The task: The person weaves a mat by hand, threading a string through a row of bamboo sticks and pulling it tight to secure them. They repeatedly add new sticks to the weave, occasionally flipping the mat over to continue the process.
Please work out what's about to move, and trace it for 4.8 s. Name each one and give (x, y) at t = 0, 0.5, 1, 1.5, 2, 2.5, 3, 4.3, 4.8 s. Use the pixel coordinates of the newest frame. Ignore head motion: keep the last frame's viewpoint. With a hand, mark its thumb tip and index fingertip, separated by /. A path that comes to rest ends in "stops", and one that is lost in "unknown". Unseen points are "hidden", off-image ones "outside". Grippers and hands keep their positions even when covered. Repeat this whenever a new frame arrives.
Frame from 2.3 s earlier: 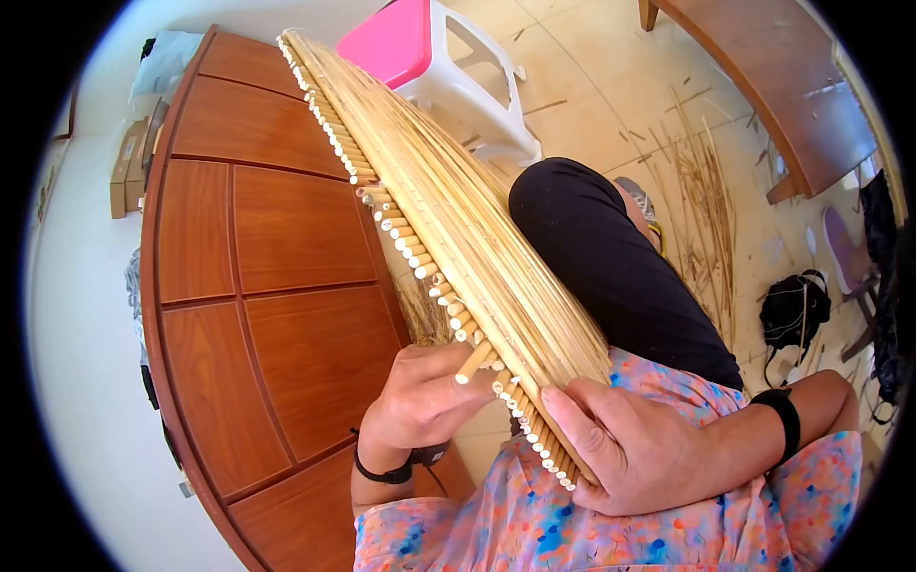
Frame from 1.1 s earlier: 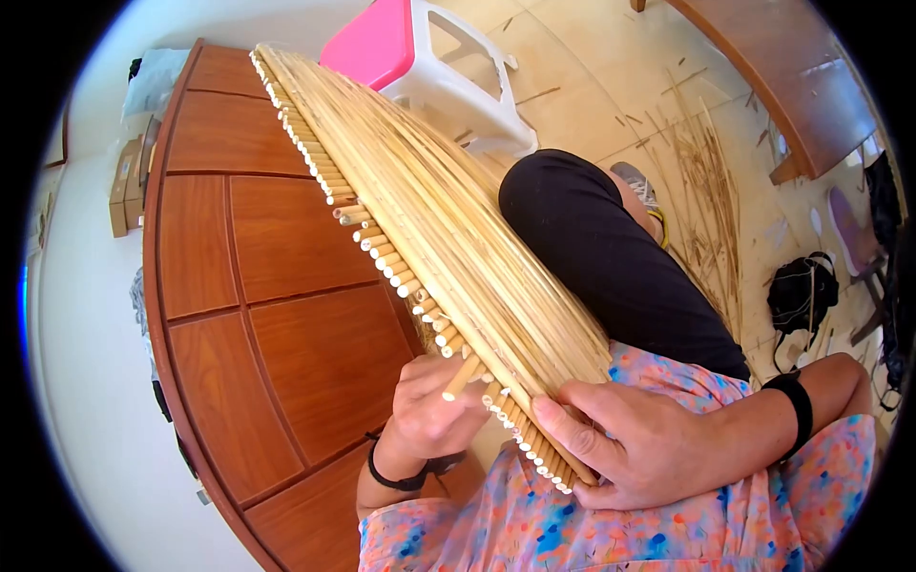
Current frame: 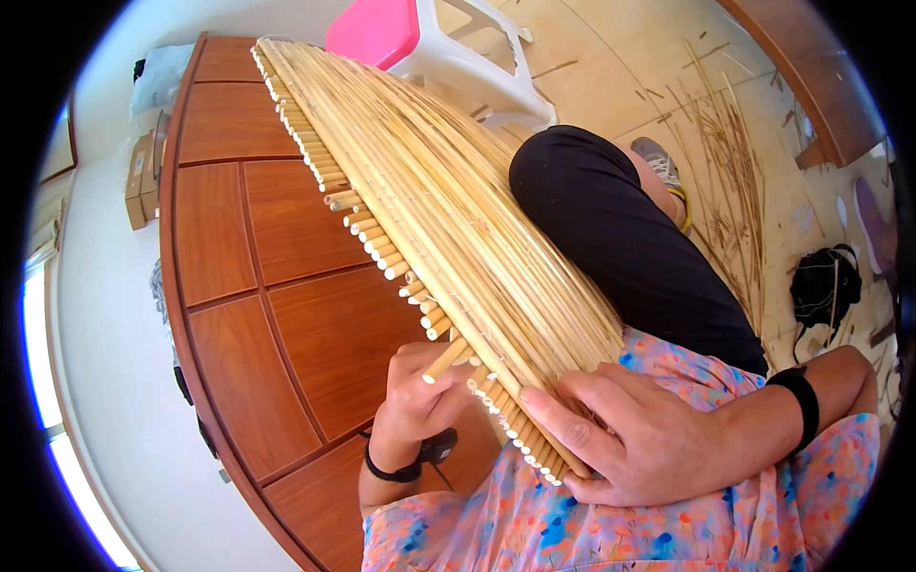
woven bamboo stick mat: (441, 229) (441, 228) (442, 225) (432, 226) (435, 228) (417, 223) (390, 232) (401, 180) (423, 162)
white string with needle: hidden hidden hidden hidden hidden hidden hidden (487, 339) (471, 361)
left hand: (469, 373)/(477, 369) (487, 361)/(481, 363) (480, 364)/(478, 365) (467, 370)/(463, 358) (447, 375)/(456, 364) (461, 380)/(444, 377) (367, 220)/(368, 191) (420, 277)/(402, 258) (427, 316)/(413, 306)
right hand: (569, 459)/(533, 393) (568, 465)/(534, 396) (566, 467)/(532, 399) (539, 457)/(500, 401) (540, 461)/(500, 397) (542, 479)/(496, 401) (535, 484)/(492, 404) (595, 305)/(574, 294) (576, 287)/(571, 268)

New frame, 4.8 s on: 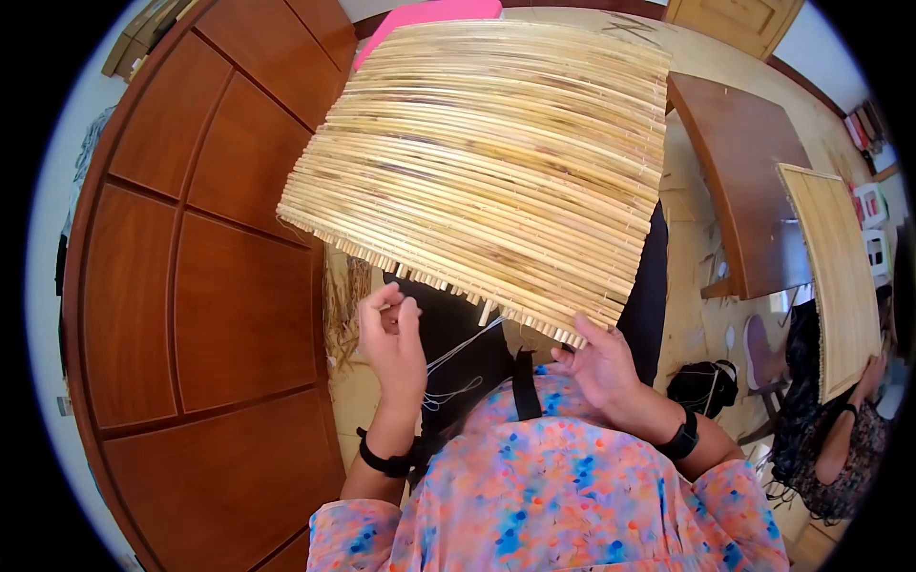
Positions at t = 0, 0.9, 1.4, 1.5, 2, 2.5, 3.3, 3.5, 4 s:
woven bamboo stick mat: (494, 164) (499, 159) (501, 154) (502, 152) (504, 156) (505, 155) (510, 156) stops
white string with needle: (455, 357) (542, 324) (254, 275) (206, 234) (439, 228) (500, 193) (447, 225) stops
left hand: (422, 300)/(407, 286) (532, 364)/(540, 356) unknown
right hand: (581, 314)/(569, 301) (551, 301)/(548, 290) (552, 302)/(551, 292) (553, 300)/(550, 291) (552, 302)/(547, 297) (551, 305)/(547, 298) (552, 305)/(545, 300) (550, 307)/(546, 302) (546, 309)/(543, 301)

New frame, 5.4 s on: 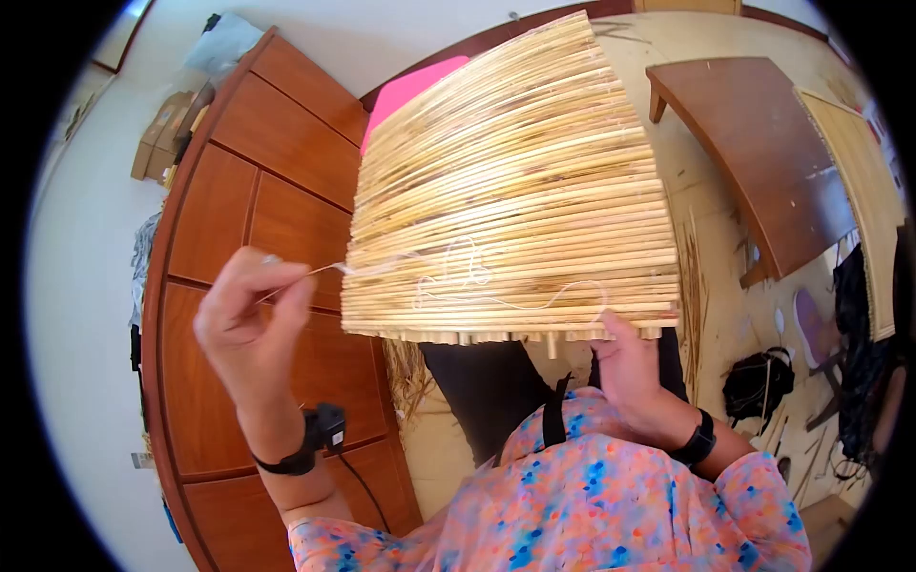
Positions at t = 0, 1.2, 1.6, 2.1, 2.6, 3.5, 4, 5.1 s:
woven bamboo stick mat: (508, 200) (548, 242) (477, 268) (472, 255) (493, 249) (488, 256) (492, 250) (491, 248)
white string with needle: (455, 269) (399, 421) (352, 350) (368, 362) (380, 392) (434, 329) stops
left hand: (298, 281)/(298, 276) (122, 412)/(118, 393) unknown
right hand: (606, 316)/(608, 289) (706, 354)/(713, 304) (557, 286)/(554, 257) (529, 249)/(532, 236) (553, 273)/(562, 267) (529, 325)/(542, 304) (554, 333)/(556, 307) (552, 332)/(556, 313)

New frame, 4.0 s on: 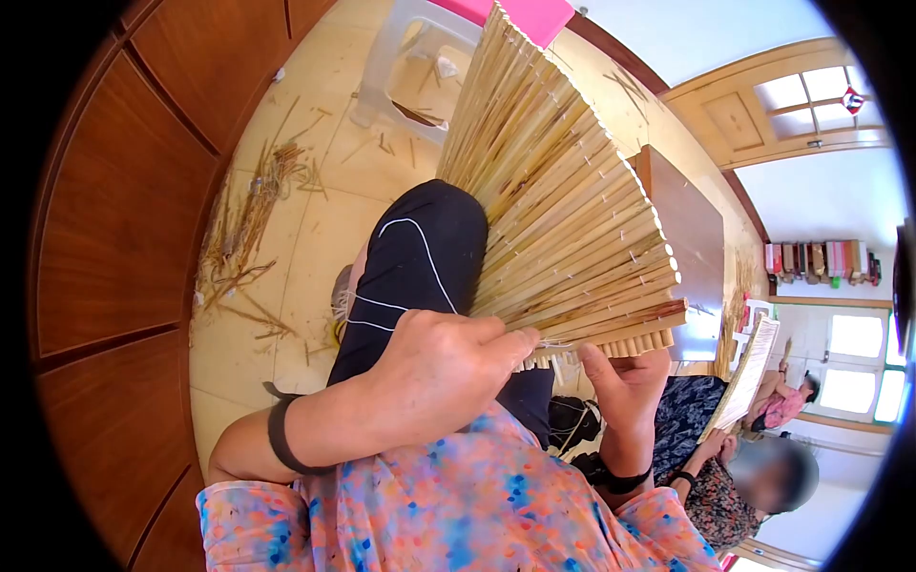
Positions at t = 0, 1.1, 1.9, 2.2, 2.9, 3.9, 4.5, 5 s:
woven bamboo stick mat: (551, 214) (553, 212) (568, 229) (577, 216) (557, 207) (552, 203) stops
white string with needle: (411, 265) (421, 262) (481, 246) hidden hidden hidden hidden hidden
left hand: (502, 358)/(530, 336) (506, 357)/(536, 331) (517, 343)/(550, 330) (478, 340)/(501, 335) (429, 343)/(405, 247) (466, 372)/(436, 267) (452, 348)/(475, 299) (477, 338)/(493, 318)
right hand: (578, 350)/(591, 326) (579, 350)/(589, 332) (562, 352)/(579, 323) (566, 376)/(579, 322) (546, 350)/(553, 301) (543, 360)/(551, 304) (537, 362)/(543, 309) (530, 365)/(540, 311)

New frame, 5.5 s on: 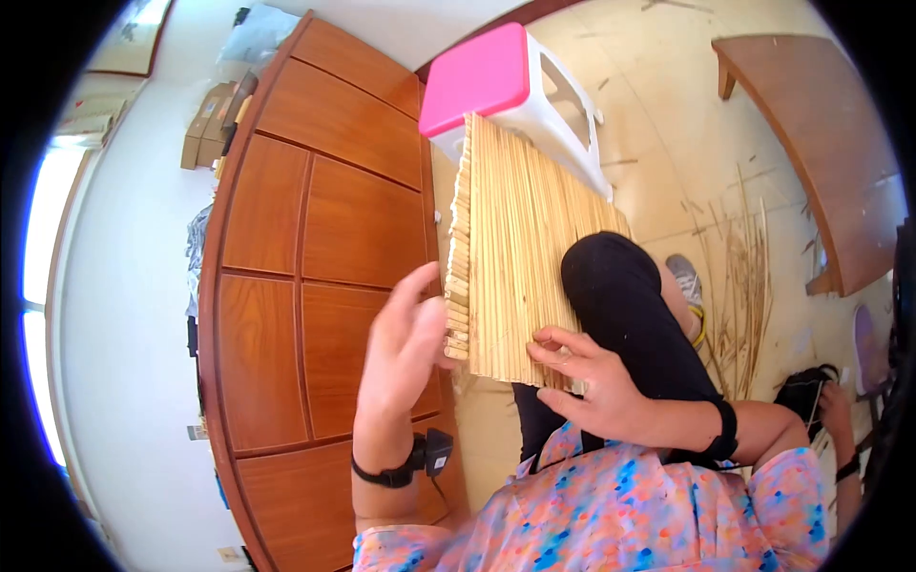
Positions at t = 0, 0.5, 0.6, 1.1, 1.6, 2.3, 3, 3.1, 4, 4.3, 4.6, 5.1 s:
woven bamboo stick mat: (522, 243) (471, 318) (427, 342) (409, 250) (440, 220) (440, 211) (452, 209) (459, 207) (465, 216) (463, 213) (465, 210) (472, 205)
white string with needle: hidden hidden hidden (470, 414) hidden hidden hidden hidden (314, 238) (446, 300) (399, 276) (451, 294)
left hand: (441, 306)/(441, 280) (399, 434)/(384, 379) (361, 463)/(344, 412) (395, 388)/(383, 355) (431, 352)/(426, 330) (458, 337)/(452, 325) (470, 346)/(466, 335) (478, 342)/(475, 329) (148, 201)/(160, 188) (430, 276)/(435, 258) (486, 325)/(494, 320) (409, 256)/(427, 225)
right hand: (546, 396)/(531, 350) (514, 496)/(472, 449) (499, 512)/(451, 478) (527, 451)/(520, 440) (512, 337)/(509, 349) (509, 326)/(510, 348) (504, 328)/(510, 350) (509, 328)/(517, 349) (533, 328)/(541, 348) stops

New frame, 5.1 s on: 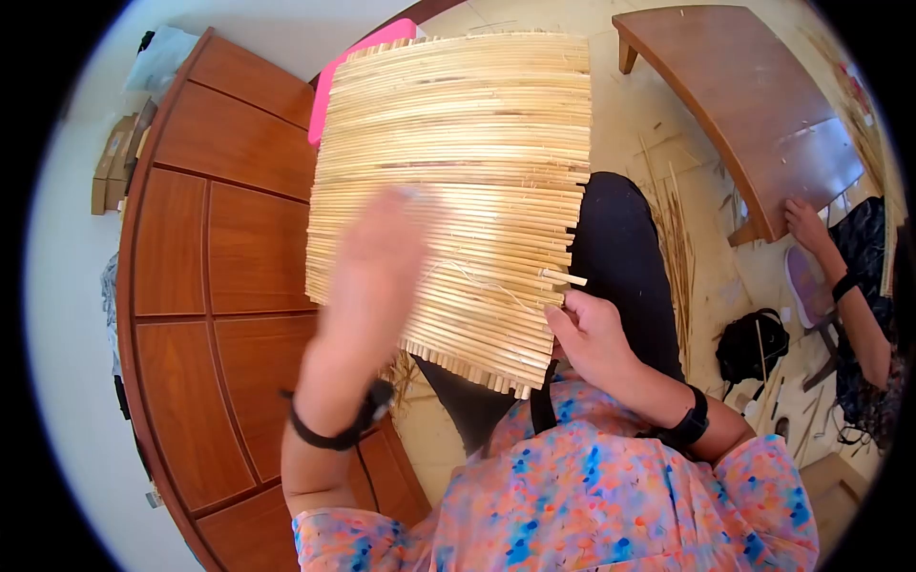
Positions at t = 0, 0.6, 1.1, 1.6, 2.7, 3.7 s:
woven bamboo stick mat: (455, 193) (459, 194) (452, 203) (435, 209) (450, 212) (559, 217)
white string with needle: (479, 282) (393, 255) (383, 257) (377, 267) (369, 271) (393, 509)
left hand: (414, 250)/(440, 209) (523, 315)/(514, 321) (526, 304)/(534, 297) (336, 294)/(335, 281) (205, 272)/(205, 266) (233, 475)/(223, 469)
right hand: (545, 309)/(548, 324) (551, 303)/(549, 308) (548, 300)/(554, 301) (550, 299)/(548, 290) (558, 295)/(547, 306) (740, 388)/(746, 401)

